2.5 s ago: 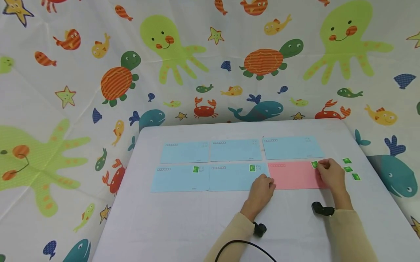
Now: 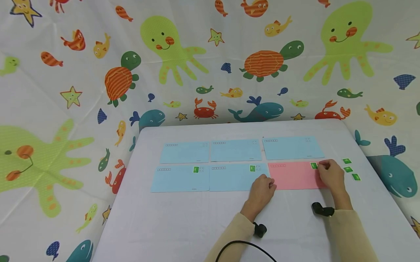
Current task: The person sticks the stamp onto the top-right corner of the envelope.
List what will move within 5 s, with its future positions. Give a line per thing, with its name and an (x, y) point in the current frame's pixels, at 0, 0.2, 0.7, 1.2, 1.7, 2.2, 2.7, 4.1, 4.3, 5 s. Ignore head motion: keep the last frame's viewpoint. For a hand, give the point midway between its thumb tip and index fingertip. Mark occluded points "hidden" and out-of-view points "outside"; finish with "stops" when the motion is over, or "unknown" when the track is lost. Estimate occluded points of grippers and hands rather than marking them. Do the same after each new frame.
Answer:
right hand: (319, 165) (321, 164) (324, 164) (332, 163) (347, 168) (354, 173) stops

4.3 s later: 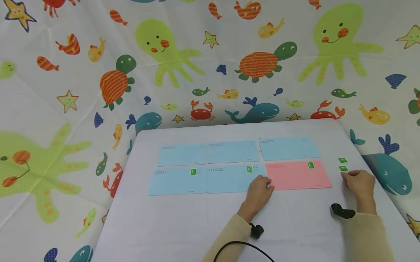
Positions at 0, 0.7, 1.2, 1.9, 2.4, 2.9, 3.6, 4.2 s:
left hand: (269, 185) (270, 185) (269, 184) (270, 185) (267, 173) (265, 168) stops

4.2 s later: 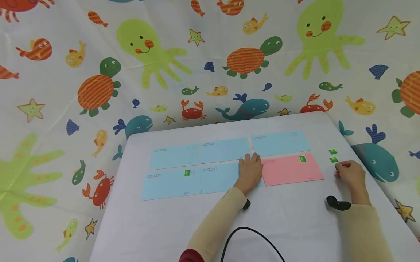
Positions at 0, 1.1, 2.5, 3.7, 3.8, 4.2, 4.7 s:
green postage stamp: hidden (329, 160) (299, 139) (289, 134) stops
right hand: (339, 165) (332, 158) (302, 138) (290, 135) stops

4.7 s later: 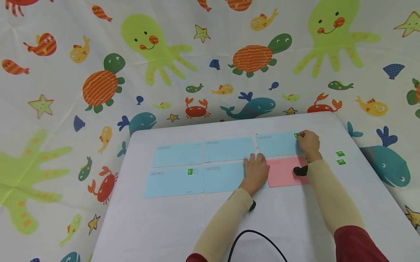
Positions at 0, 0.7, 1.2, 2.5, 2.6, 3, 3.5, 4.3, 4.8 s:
right hand: (297, 136) (297, 136) (302, 134) (351, 151) (352, 153) (352, 159) (345, 162) stops

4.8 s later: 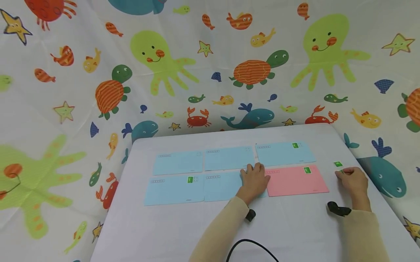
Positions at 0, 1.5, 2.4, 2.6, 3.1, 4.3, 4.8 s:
green postage stamp: (341, 172) (340, 172) (340, 171) (340, 170) (334, 165) (293, 147) (280, 143)
left hand: (263, 171) (213, 168) (203, 169) stops
right hand: (342, 173) (344, 173) (345, 172) (345, 170) (337, 163) (294, 145) (280, 142)

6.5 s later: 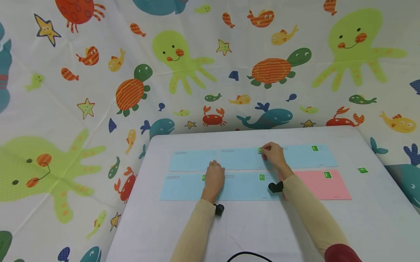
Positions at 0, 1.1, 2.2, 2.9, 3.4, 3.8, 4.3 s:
right hand: (259, 149) (257, 149) (258, 148) (265, 146) (282, 143) (299, 141) (324, 142)

